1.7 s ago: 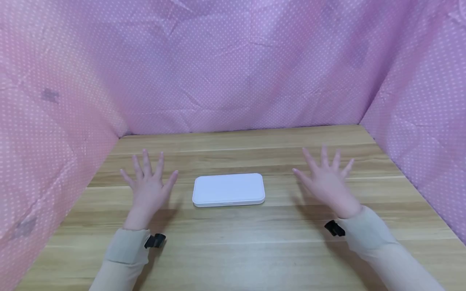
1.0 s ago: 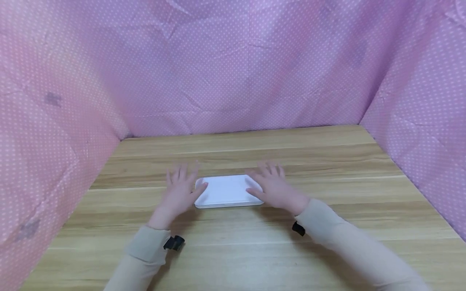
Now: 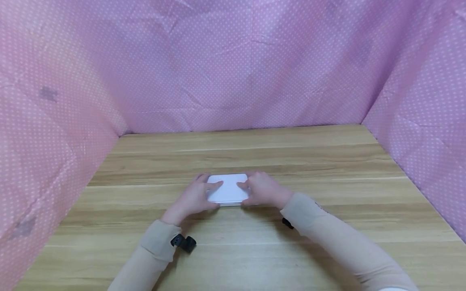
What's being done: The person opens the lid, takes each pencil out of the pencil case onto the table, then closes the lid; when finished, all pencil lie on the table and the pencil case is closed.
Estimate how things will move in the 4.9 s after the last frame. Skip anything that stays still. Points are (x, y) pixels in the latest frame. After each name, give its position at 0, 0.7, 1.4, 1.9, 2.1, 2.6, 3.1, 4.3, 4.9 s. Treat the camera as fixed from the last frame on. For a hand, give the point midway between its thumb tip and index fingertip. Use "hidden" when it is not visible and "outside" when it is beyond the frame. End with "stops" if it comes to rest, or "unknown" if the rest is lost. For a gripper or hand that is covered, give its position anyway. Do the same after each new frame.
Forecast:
white pencil case lid: (229, 188) (229, 188) (229, 185) (229, 181) (228, 178) (229, 168) (228, 161) stops
left hand: (219, 195) (218, 195) (216, 191) (213, 188) (213, 187) (213, 185) (207, 186) (206, 188) unknown
right hand: (237, 196) (237, 194) (239, 194) (247, 185) (246, 181) (249, 159) (255, 150) (256, 151) (236, 169)

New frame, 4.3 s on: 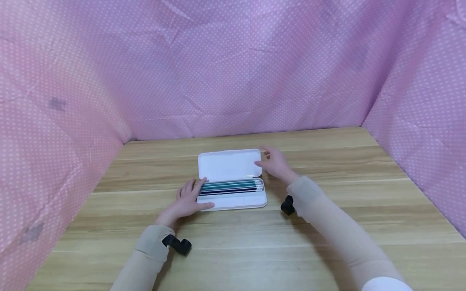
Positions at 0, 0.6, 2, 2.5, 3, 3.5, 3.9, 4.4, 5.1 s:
teal striped pencil: hidden hidden hidden hidden hidden (232, 187) (235, 177) (262, 158) (283, 171)
right hand: (256, 154) (237, 173) (234, 189) (235, 190) (234, 190) (236, 190) (243, 181) (265, 166) (282, 175)

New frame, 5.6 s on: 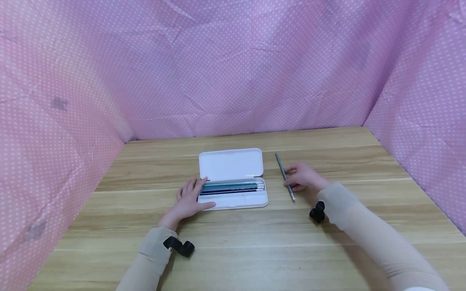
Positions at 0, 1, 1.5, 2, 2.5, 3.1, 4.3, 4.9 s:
right hand: (284, 179) (280, 180) (279, 175) (262, 176) (242, 182) (233, 187) stops

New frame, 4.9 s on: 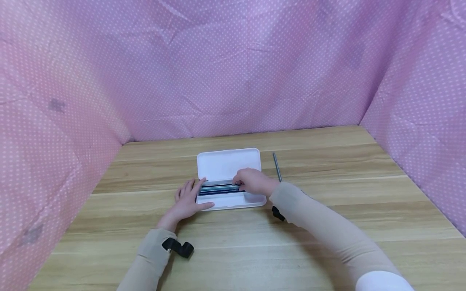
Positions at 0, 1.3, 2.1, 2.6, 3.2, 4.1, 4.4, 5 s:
teal striped pencil: (230, 187) (235, 177) (263, 166) (281, 165) (290, 174) (286, 176) stops
right hand: (234, 189) (241, 183) (264, 172) (281, 171) (289, 178) (285, 178) stops

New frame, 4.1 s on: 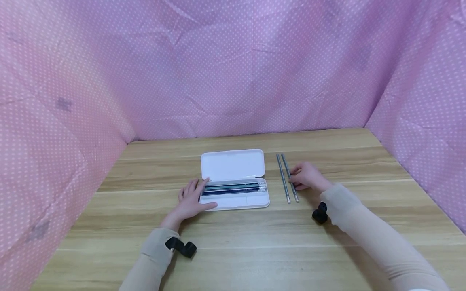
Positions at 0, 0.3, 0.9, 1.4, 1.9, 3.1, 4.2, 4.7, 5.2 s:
right hand: (289, 179) (288, 180) (287, 180) (287, 175) (271, 175) (238, 186) (234, 190) stops

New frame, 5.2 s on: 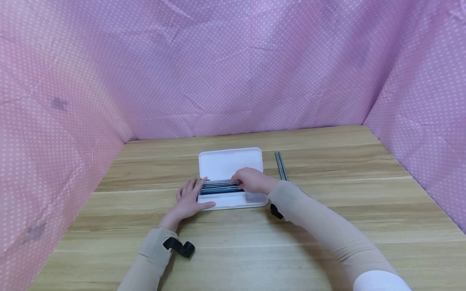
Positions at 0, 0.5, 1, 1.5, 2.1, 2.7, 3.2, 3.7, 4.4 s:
dark blue striped pencil: (231, 185) (230, 179) (236, 169) (250, 170) (270, 172) (289, 171) (295, 174) (294, 177) (290, 177)
right hand: (233, 187) (230, 183) (235, 173) (249, 174) (268, 173) (286, 171) (293, 174) (292, 177) (289, 176)

